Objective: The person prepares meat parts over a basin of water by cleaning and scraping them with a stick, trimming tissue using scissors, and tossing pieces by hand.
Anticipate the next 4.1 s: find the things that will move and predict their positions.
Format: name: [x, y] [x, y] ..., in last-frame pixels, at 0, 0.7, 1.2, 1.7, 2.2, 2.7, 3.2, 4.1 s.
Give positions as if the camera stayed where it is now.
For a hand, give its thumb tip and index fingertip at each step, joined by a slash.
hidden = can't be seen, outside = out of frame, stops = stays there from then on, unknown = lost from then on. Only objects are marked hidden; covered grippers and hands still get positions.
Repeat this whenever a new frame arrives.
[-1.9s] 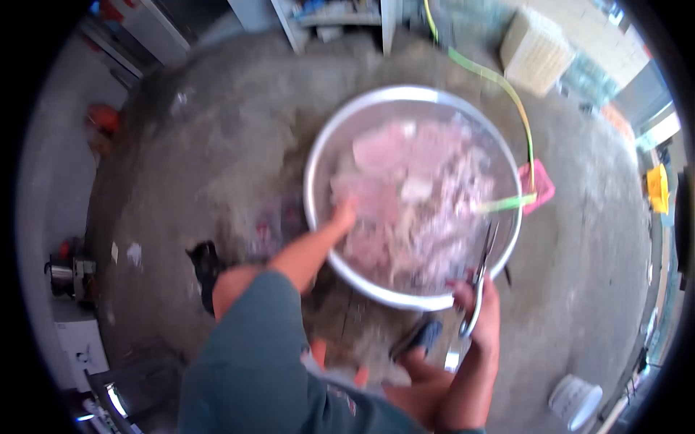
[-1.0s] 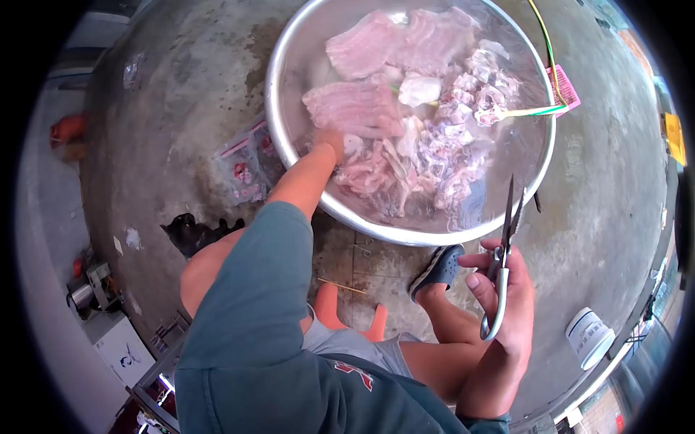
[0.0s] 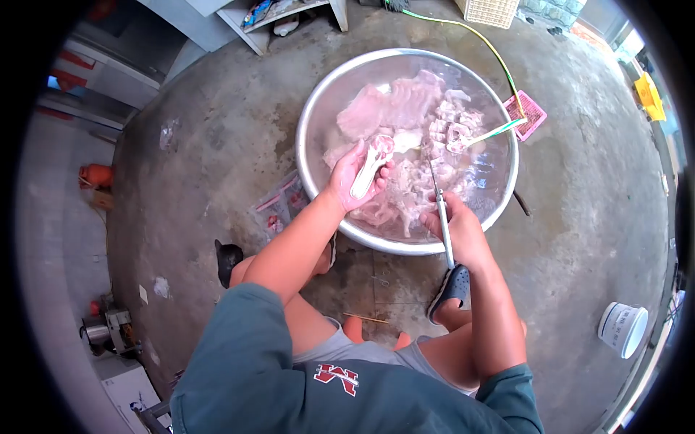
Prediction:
metal scissors with gray handles: [441, 208] [460, 185] [453, 183] [465, 176] [477, 168] [447, 178] [447, 175] [438, 174]
pale raw animal head piece with long jaws: [372, 165] [415, 201] [423, 196] [404, 185] [384, 165] [419, 187] [411, 192] [409, 198]
left hand: [364, 141]/[388, 146] [422, 174]/[436, 182] [416, 184]/[433, 171] [405, 159]/[419, 151] [379, 133]/[394, 133] [415, 174]/[429, 157] [410, 176]/[423, 158] [406, 193]/[412, 171]
right hand: [424, 219]/[433, 201] [437, 197]/[449, 177] [430, 195]/[442, 174] [440, 183]/[453, 168] [454, 172]/[459, 163] [422, 191]/[433, 172] stops

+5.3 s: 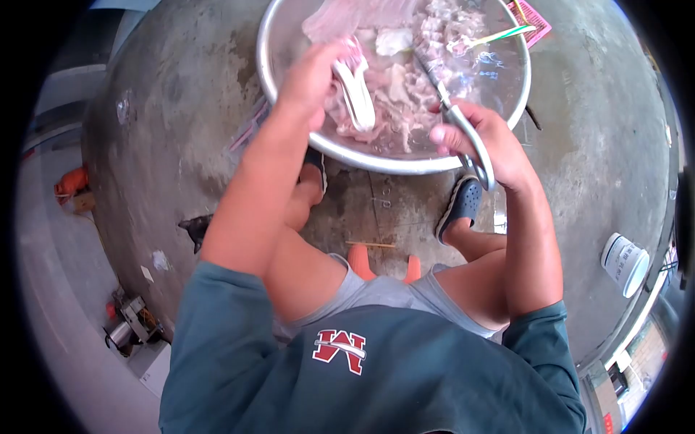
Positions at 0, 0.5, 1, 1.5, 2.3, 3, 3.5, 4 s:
metal scissors with gray handles: [455, 115] [405, 206] [406, 194] stops
pale raw animal head piece with long jaws: [352, 87] [294, 44] [258, 65] [281, 67] [342, 48] [400, 37] [388, 41] [387, 119]
wooden chopstick: [370, 244] [370, 244] [370, 244] [370, 245] [383, 205] [423, 173] [499, 110] [606, 116]
left hand: [350, 48]/[356, 46] [263, 55]/[278, 41] [227, 92]/[254, 69] [262, 80]/[277, 66] [305, 64]/[333, 50] [358, 62]/[381, 39] [360, 43]/[387, 44] [381, 117]/[385, 119]
right hand: [430, 135]/[431, 119] [410, 217]/[414, 207] [386, 229]/[385, 235] [381, 235]/[376, 237] [381, 208]/[380, 210] [436, 117]/[433, 110] [497, 84]/[478, 73] [593, 102]/[579, 91]

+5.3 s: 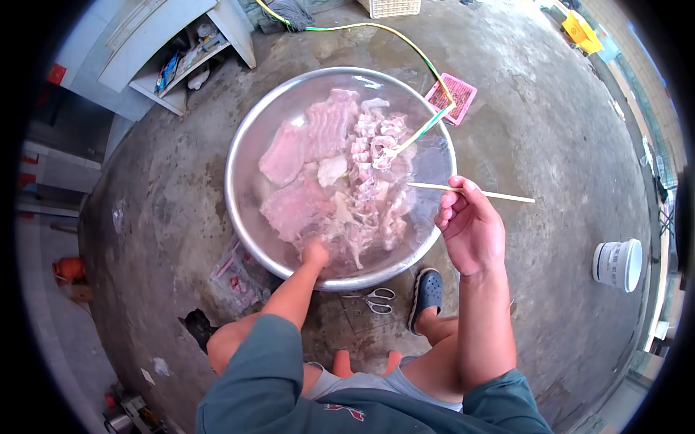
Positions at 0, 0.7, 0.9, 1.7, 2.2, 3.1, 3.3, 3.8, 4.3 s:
pale raw animal head piece with long jaws: [321, 241] [326, 238] [317, 210] [332, 218] [322, 228] [318, 235] [324, 239] [321, 233] [326, 228]
wooden chopstick: [471, 192] [465, 191] [458, 195] [388, 219] [371, 224] [372, 228] [376, 232] [370, 243] [362, 262]
left hand: [323, 241]/[319, 240] [329, 238]/[332, 240] [318, 215]/[323, 214] [316, 221]/[334, 225] [302, 221]/[316, 232] [313, 229]/[324, 248] [313, 225]/[331, 246] [305, 218]/[323, 244] [310, 219]/[325, 235]
right hand: [472, 184]/[454, 182] [465, 179]/[442, 178] [442, 182]/[432, 191] [352, 217]/[351, 214] [339, 226]/[340, 228] [328, 239]/[330, 240] [335, 239]/[337, 240] [328, 240]/[334, 240] [322, 245]/[329, 242]

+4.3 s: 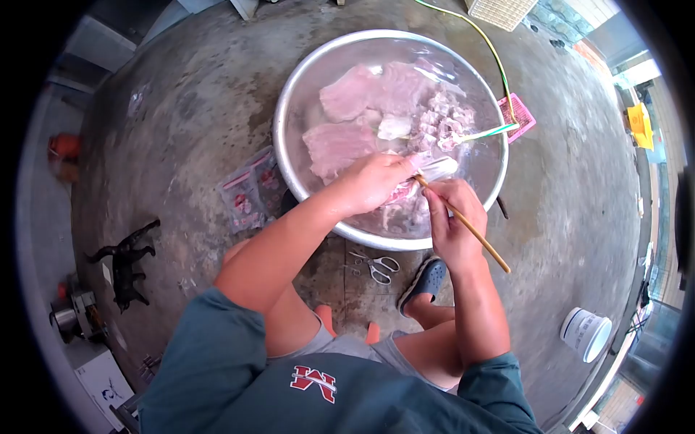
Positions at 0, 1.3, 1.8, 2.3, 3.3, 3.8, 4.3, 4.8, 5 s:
pale raw animal head piece with long jaws: [421, 176] [423, 182] [422, 180] [423, 179] [418, 160] [412, 136] [365, 114] [374, 118] [372, 121]
wooden chopstick: [463, 220] [466, 218] [473, 204] [471, 208] [436, 229] [446, 215] [403, 179] stops
left hand: [414, 160]/[412, 182] [418, 163]/[409, 191] [417, 163]/[410, 188] [418, 165]/[405, 186] [411, 153]/[420, 168] [406, 133]/[419, 140] [368, 109]/[376, 111] [384, 120]/[391, 123] [384, 122]/[392, 127]
right hand: [431, 189]/[434, 189] [428, 198]/[433, 200] [433, 189]/[437, 191] [436, 190]/[440, 194] [419, 193]/[426, 189] [446, 202]/[429, 175] [419, 214]/[412, 197] [412, 200]/[395, 191] [412, 199]/[404, 186]

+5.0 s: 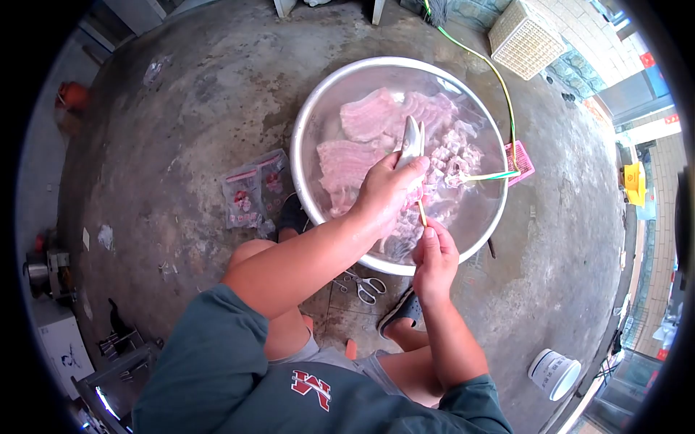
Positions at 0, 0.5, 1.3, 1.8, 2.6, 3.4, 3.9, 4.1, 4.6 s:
pale raw animal head piece with long jaws: [412, 154] [425, 164] [432, 181] [440, 222] [432, 196] [431, 210] [395, 251] [386, 275] [381, 212]
wooden chopstick: [421, 213] [425, 216] [429, 167] [461, 220] [439, 210] [429, 193] [399, 260] [387, 273] [503, 225]
left hand: [424, 158]/[427, 163] [434, 174]/[435, 171] [436, 198]/[434, 186] [430, 231]/[439, 211] [419, 207]/[428, 184] [410, 217]/[418, 204] [377, 253]/[390, 246] [364, 277]/[377, 270] [390, 206]/[391, 206]
right hand: [429, 230]/[422, 217] [436, 222]/[423, 217] [428, 223]/[420, 225] [474, 212]/[465, 217] [442, 221]/[429, 222] [425, 225]/[419, 232] [419, 253]/[412, 237] [407, 261]/[402, 252] [482, 223]/[476, 219]

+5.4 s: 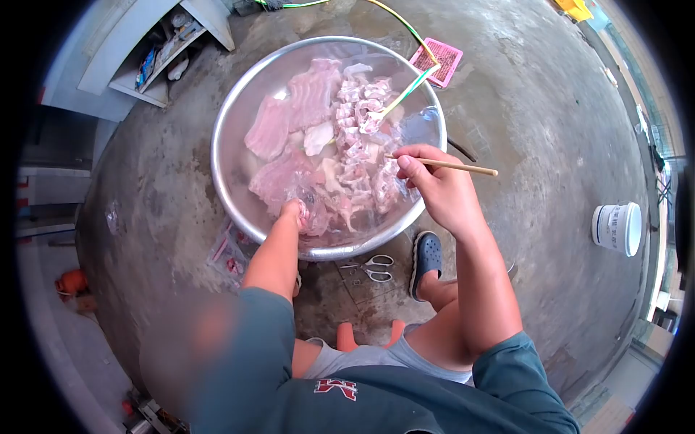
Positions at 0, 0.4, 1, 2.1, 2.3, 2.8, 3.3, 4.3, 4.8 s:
pale raw animal head piece with long jaws: [304, 213] [294, 177] [257, 212] [303, 178] [311, 184] [309, 187] [318, 191] [321, 195] [321, 197]
wooden chopstick: [442, 164] [457, 164] [382, 188] [344, 180] [357, 182] [381, 190] [375, 194] [364, 195] [365, 188]
left hand: [303, 201]/[306, 204] [287, 176]/[301, 171] [252, 211]/[266, 205] [283, 176]/[300, 171] [294, 184]/[311, 179] [286, 178]/[301, 175] [295, 181]/[307, 198] [302, 183]/[314, 205] [306, 186]/[311, 209]
right hand: [402, 158]/[398, 158] [421, 162]/[419, 162] [373, 189]/[375, 192] [330, 172]/[323, 175] [333, 180]/[332, 180] [333, 190]/[334, 190] [328, 195]/[331, 195] [333, 194]/[333, 196] [338, 189]/[337, 193]

